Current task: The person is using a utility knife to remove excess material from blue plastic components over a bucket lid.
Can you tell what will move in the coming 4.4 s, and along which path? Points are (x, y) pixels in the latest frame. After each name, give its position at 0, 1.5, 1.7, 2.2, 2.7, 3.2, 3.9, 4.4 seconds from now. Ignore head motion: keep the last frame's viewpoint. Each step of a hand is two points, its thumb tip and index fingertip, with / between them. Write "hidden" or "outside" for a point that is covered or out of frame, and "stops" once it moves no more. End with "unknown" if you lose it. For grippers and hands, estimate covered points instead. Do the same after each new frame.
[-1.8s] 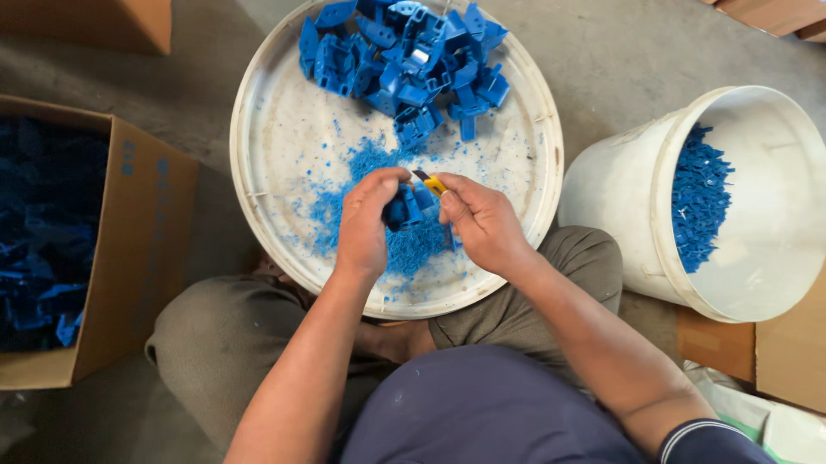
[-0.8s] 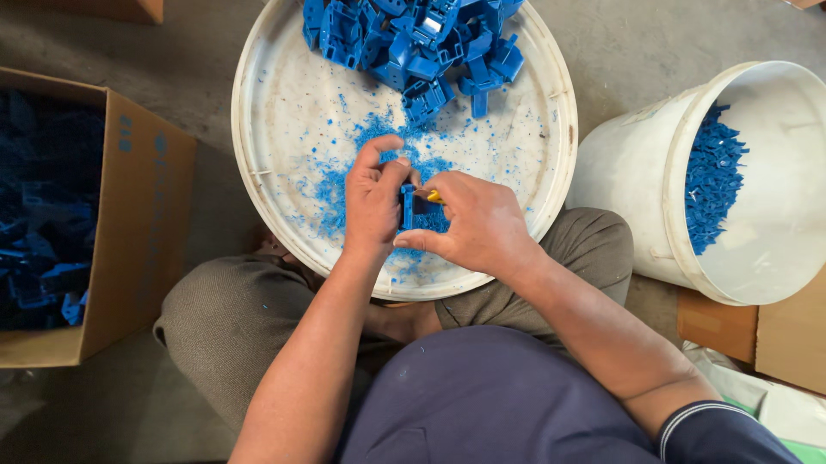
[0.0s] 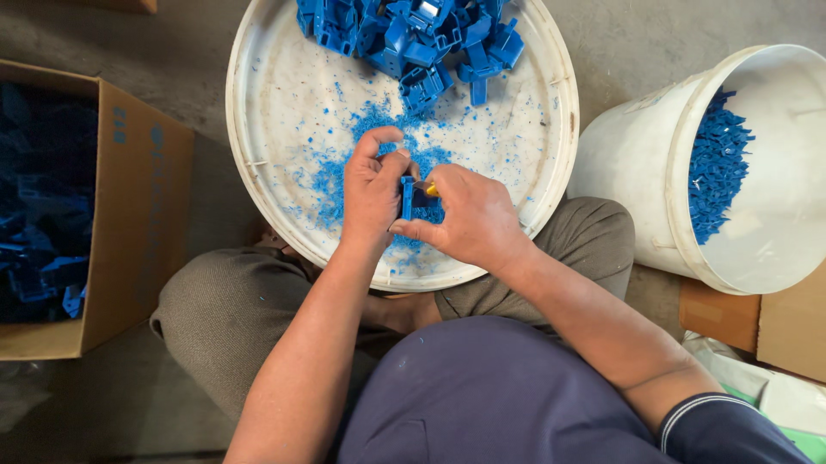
blue plastic component: (412, 200) (409, 197) (409, 193) (409, 195) (412, 180) stops
yellow utility knife: (439, 191) (437, 201) (438, 204) (438, 213) (456, 177) (453, 170) (453, 171) (450, 179)
left hand: (404, 151)/(404, 135) (408, 150)/(404, 140) (404, 150)/(400, 140) (406, 150)/(400, 138) (386, 145)/(409, 156) (395, 146)/(405, 161) stops
right hand: (396, 236)/(434, 195) (397, 227)/(435, 208) (397, 227)/(438, 209) (397, 229)/(441, 219) (430, 182)/(441, 185) (408, 218)/(450, 176) (406, 224)/(455, 181) (402, 228)/(449, 182)

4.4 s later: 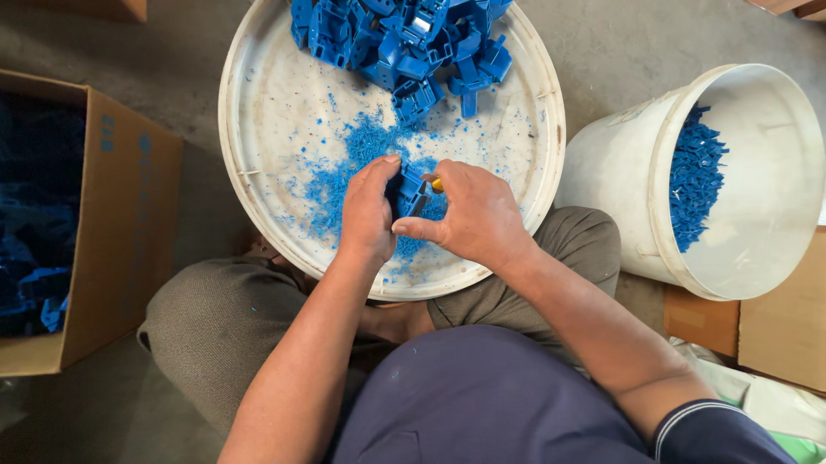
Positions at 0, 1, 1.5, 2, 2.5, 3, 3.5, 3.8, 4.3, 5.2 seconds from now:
blue plastic component: (407, 193) (408, 187) (407, 174) (407, 173) (397, 198) (397, 203) (396, 202) (399, 201) stops
yellow utility knife: (441, 187) (445, 202) (446, 188) (444, 193) (439, 201) (436, 209) (437, 208) (435, 203) (443, 192) (435, 196)
left hand: (390, 160)/(398, 166) (391, 154)/(403, 171) (397, 176)/(397, 176) (400, 182)/(395, 180) (381, 148)/(394, 167) (389, 151)/(388, 176) (390, 151)/(388, 178) (396, 151)/(389, 181) (399, 154)/(401, 174) (403, 154)/(400, 178)
right hand: (395, 235)/(440, 190) (411, 212)/(449, 216) (405, 207)/(443, 199) (405, 205)/(441, 202) (435, 191)/(419, 201) (416, 211)/(415, 202) (416, 211)/(415, 201) (413, 211)/(418, 197) (435, 186)/(432, 188) (393, 252)/(435, 196)

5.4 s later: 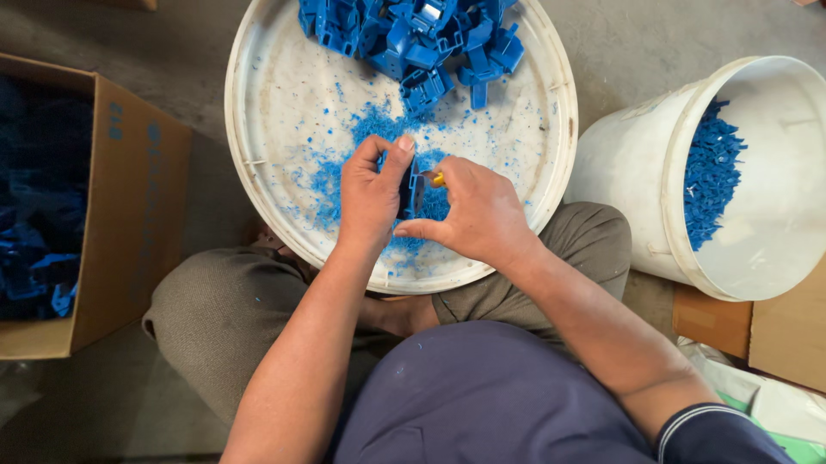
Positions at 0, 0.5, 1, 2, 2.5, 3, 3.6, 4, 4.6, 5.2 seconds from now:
blue plastic component: (409, 192) (411, 192) (411, 189) (408, 183) (406, 186) (400, 175) (401, 171) (405, 181) stops
yellow utility knife: (441, 179) (441, 189) (440, 194) (440, 203) (439, 203) (440, 191) (442, 198) (443, 161) (450, 204) (437, 192)
left hand: (406, 140)/(403, 165) (412, 142)/(405, 169) (409, 138)/(404, 167) (401, 133)/(397, 163) (399, 135)/(394, 164) (362, 135)/(374, 155) (365, 128)/(382, 154) (386, 133)/(390, 158) stops
right hand: (401, 240)/(437, 183) (401, 234)/(436, 187) (403, 232)/(440, 199) (399, 227)/(437, 210) (399, 230)/(442, 210) (406, 206)/(440, 208) (413, 211)/(435, 206) (423, 154)/(436, 154) (427, 214)/(440, 200) (400, 217)/(429, 193)

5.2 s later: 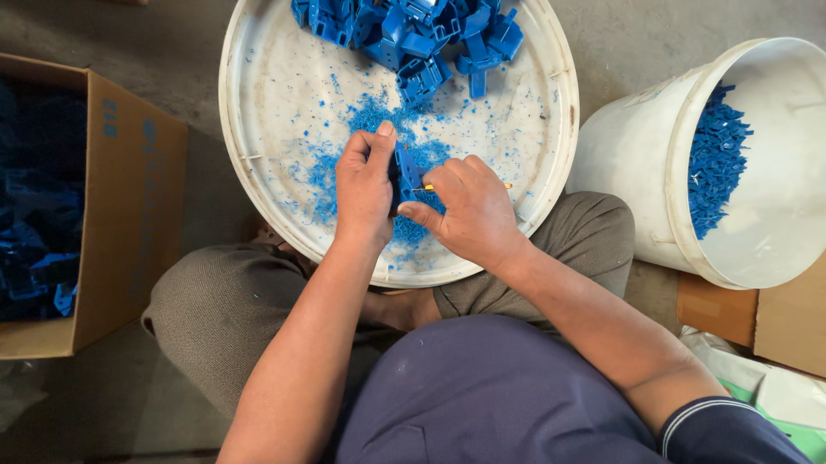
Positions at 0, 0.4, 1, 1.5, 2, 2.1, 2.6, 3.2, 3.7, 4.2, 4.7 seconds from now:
blue plastic component: (401, 177) (410, 183) (405, 175) (413, 184) (411, 172) (403, 165) (416, 195) (418, 199) (418, 195) (416, 188) (414, 183)
yellow utility knife: (436, 188) (438, 210) (452, 184) (448, 195) (450, 194) (448, 181) (457, 175) (452, 185) (450, 200) (449, 210) (453, 175)
left hand: (383, 126)/(386, 153) (397, 131)/(394, 158) (371, 129)/(393, 154) (390, 129)/(400, 164) (387, 131)/(388, 129) (403, 137)/(397, 136) (407, 150)/(407, 151) (406, 151)/(403, 159) (405, 149)/(400, 158) (398, 147)/(395, 156) (390, 141)/(398, 166)
right hand: (400, 215)/(429, 189) (405, 225)/(441, 219) (413, 218)/(442, 185) (416, 215)/(450, 200) (418, 207)/(445, 206) (419, 189)/(431, 190) (422, 228)/(441, 177) (417, 243)/(446, 188) (410, 234)/(449, 207) (413, 222)/(457, 217) (412, 208)/(442, 181)

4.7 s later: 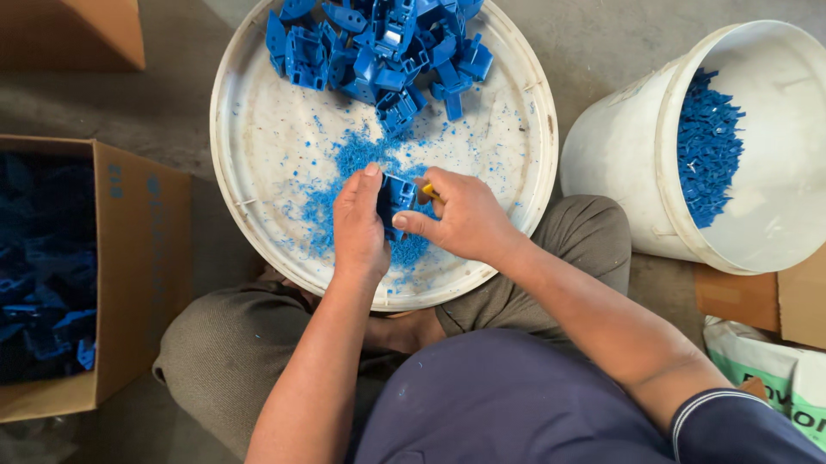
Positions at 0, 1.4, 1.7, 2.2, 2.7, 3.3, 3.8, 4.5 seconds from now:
yellow utility knife: (432, 192) (423, 196) (424, 213) (428, 198) (424, 204) stops
left hand: (368, 167)/(379, 189) (369, 169)/(380, 197) (372, 168)/(380, 198) (374, 186)/(372, 187) (383, 195)/(372, 191) (377, 178)/(378, 183) (377, 173)/(386, 192) (385, 171)/(390, 198)
right hand: (396, 228)/(423, 198) (393, 225)/(429, 199) (394, 227)/(432, 220) (397, 225)/(424, 205) (390, 223)/(423, 212) (392, 229)/(427, 217) (387, 262)/(419, 202) (391, 257)/(424, 207)

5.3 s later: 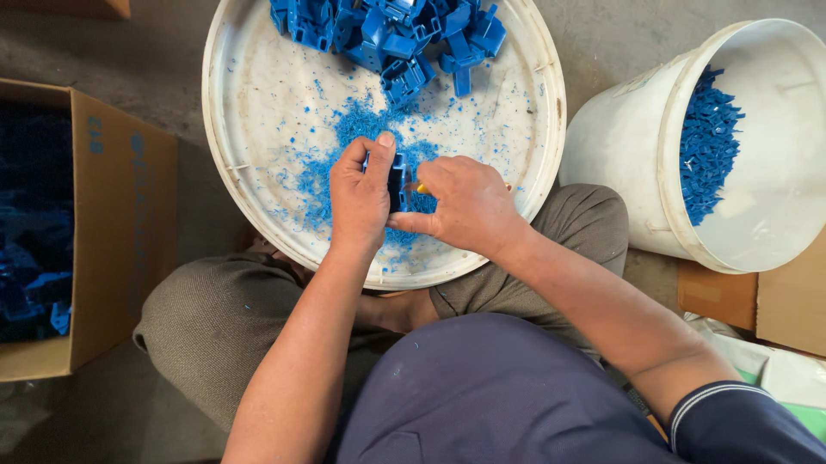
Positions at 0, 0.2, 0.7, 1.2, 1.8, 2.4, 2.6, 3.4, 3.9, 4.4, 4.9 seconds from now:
blue plastic component: (398, 183) (397, 183) (396, 182) (398, 184) (395, 181) (384, 173) (385, 172) (394, 178) (390, 182) (390, 177) (391, 173)
yellow utility knife: (427, 188) (428, 181) (425, 189) (427, 188) (425, 199) (427, 185) (425, 186) (434, 155) (429, 178) (426, 187) (423, 185)
left hand: (386, 136)/(389, 168) (388, 137)/(390, 169) (385, 136)/(388, 167) (389, 139)/(392, 169) (382, 134)/(384, 165) (350, 137)/(360, 153) (349, 139)/(359, 152) (372, 135)/(382, 156) (374, 134)/(376, 159) (368, 128)/(368, 157) (369, 128)/(368, 157)
right hand: (392, 230)/(432, 194) (392, 227)/(432, 187) (388, 228)/(427, 196) (390, 230)/(431, 194) (389, 226)/(427, 205) (391, 212)/(427, 201) (390, 204)/(425, 198) (418, 152)/(427, 150) (409, 178)/(421, 175) (389, 220)/(412, 185) (390, 215)/(418, 189)

